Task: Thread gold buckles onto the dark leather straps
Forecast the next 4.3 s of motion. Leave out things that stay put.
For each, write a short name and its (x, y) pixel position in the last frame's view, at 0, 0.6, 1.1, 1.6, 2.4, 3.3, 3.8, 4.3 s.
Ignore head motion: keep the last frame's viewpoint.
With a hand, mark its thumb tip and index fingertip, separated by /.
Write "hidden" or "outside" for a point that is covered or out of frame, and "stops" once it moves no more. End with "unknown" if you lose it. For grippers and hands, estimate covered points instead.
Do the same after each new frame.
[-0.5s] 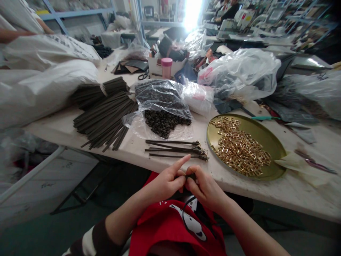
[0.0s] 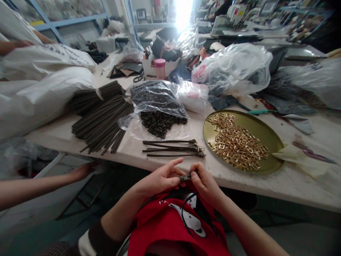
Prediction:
dark leather strap: (184, 178) (198, 191) (197, 193) (187, 191) (179, 184) (181, 198) (185, 201) (181, 198)
gold buckle: (190, 176) hidden hidden hidden (185, 183) (186, 200) (191, 202) (188, 199)
left hand: (182, 182)/(185, 160) (201, 192)/(195, 199) (198, 191)/(192, 198) (190, 187)/(185, 195) (177, 186)/(177, 194) (178, 203)/(180, 206) (183, 207)/(185, 210) (179, 203)/(182, 208)
right hand: (192, 174)/(191, 175) (204, 192)/(203, 195) (204, 194)/(204, 199) (194, 189)/(193, 191) (185, 179)/(181, 181) (188, 200)/(189, 195) (191, 205)/(195, 197) (185, 201)/(192, 195)

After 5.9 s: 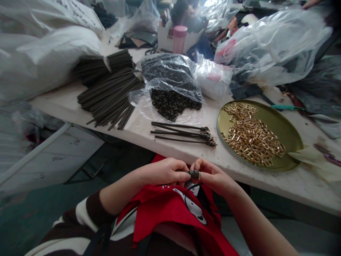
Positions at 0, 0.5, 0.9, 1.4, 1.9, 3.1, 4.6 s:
dark leather strap: (192, 174) (187, 178) (188, 174) (188, 169) (194, 180) (185, 167) (182, 130)
gold buckle: (199, 175) (192, 179) (194, 175) (196, 170) (201, 182) hidden hidden
left hand: (188, 179)/(187, 184) (184, 180)/(182, 184) (184, 175)/(181, 175) (183, 172)/(183, 172) (188, 180)/(187, 183) (183, 167)/(183, 173) (121, 98)/(121, 100)
right hand: (198, 175)/(198, 172) (193, 179)/(194, 176) (188, 176)/(186, 173) (197, 170)/(191, 168) (199, 181)/(198, 177) (189, 169)/(182, 165) (200, 136)/(204, 125)

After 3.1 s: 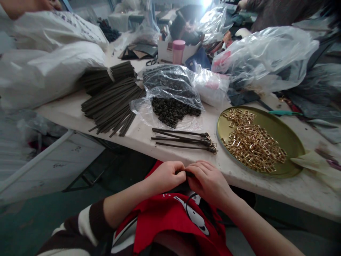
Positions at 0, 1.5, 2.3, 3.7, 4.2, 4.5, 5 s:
dark leather strap: (186, 174) (182, 136) hidden hidden hidden hidden hidden
dark leather strap: hidden (122, 113) (180, 176) (165, 148) (165, 155) (167, 165) (177, 176)
small dark keeper loop: hidden hidden hidden (191, 111) (194, 113) (193, 119) (201, 143)
left hand: (184, 175)/(185, 181) (123, 107)/(123, 109) (183, 175)/(186, 173) (176, 134)/(175, 139) (177, 138)/(177, 138) (182, 143)/(181, 145) (192, 158)/(196, 158)
right hand: (190, 177)/(183, 173) (201, 142)/(204, 132) (209, 141)/(206, 144) (193, 115)/(191, 113) (194, 114)/(192, 112) (194, 119)/(191, 118) (203, 144)/(201, 141)

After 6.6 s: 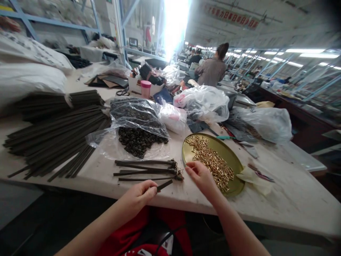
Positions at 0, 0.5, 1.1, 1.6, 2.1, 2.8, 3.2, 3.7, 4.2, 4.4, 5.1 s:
dark leather strap: (159, 188) (164, 187) (141, 204) (145, 199) (144, 195) (138, 192) (142, 188) (145, 196) (143, 197) (142, 195) (145, 195)
gold buckle: hidden (194, 156) (161, 197) (160, 194) (157, 200) (153, 191) (165, 188) (157, 189) (157, 192) (156, 193) (156, 190)
left hand: (158, 189)/(159, 196) (166, 184)/(165, 187) (158, 194)/(156, 196) (157, 197)/(153, 200) (155, 197)/(153, 199) (151, 191)/(147, 194) (147, 189)/(147, 196) (156, 196)/(153, 200) (154, 196)/(153, 202) (154, 193)/(150, 204) (152, 194)/(152, 200)
right hand: (186, 168)/(185, 167) (194, 156)/(194, 159) (165, 198)/(157, 194) (163, 195)/(161, 190) (158, 203)/(158, 198) (155, 194)/(153, 189) (168, 185)/(164, 176) (158, 191)/(156, 184) (155, 197)/(154, 182) (153, 200)/(151, 184) (155, 193)/(154, 181)

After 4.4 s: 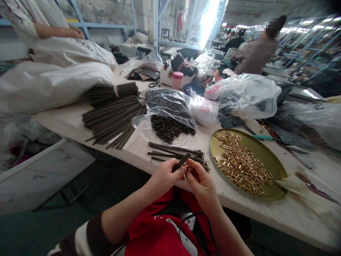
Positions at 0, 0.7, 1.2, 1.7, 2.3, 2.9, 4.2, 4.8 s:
dark leather strap: (176, 167) (178, 168) (182, 168) (183, 170) (182, 175) (186, 175) (186, 173) (185, 181)
gold buckle: (189, 169) (187, 167) (191, 168) (190, 168) (184, 178) (183, 176) (183, 172) (184, 182)
left hand: (187, 167)/(182, 176) (185, 169)/(184, 174) (178, 169)/(176, 177) (182, 175)/(183, 177) (181, 178)/(178, 183) (183, 180)/(180, 184) (182, 175)/(185, 171) (187, 184)/(184, 180)
right hand: (186, 173)/(185, 161) (187, 169)/(186, 160) (194, 167)/(195, 164) (191, 168)/(192, 165) (189, 172)/(187, 176) (188, 175)/(190, 177) (197, 173)/(185, 174) (187, 180)/(187, 185)

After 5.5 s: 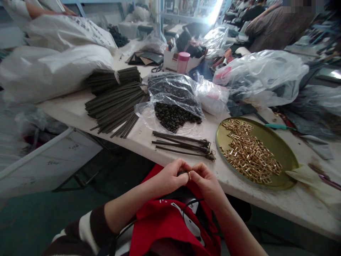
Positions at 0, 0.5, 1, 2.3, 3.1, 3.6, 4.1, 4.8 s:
dark leather strap: (183, 172) (183, 172) (182, 170) (191, 156) (184, 146) (182, 153) (180, 143) (187, 151)
small dark keeper loop: hidden hidden hidden hidden hidden (189, 120) (189, 131) (192, 149)
left hand: (189, 177)/(190, 174) (189, 178)/(190, 167) (186, 174)/(190, 165) (191, 155)/(194, 159) (183, 145)/(186, 148) (181, 154)/(185, 155) (180, 142)/(185, 143) (186, 151)/(189, 152)
right hand: (190, 173)/(194, 174) (192, 176)/(188, 174) (192, 182)/(187, 173) (210, 149)/(208, 149) (188, 121)/(188, 122) (190, 120)/(190, 122) (188, 129)/(189, 132) (194, 152)/(194, 151)

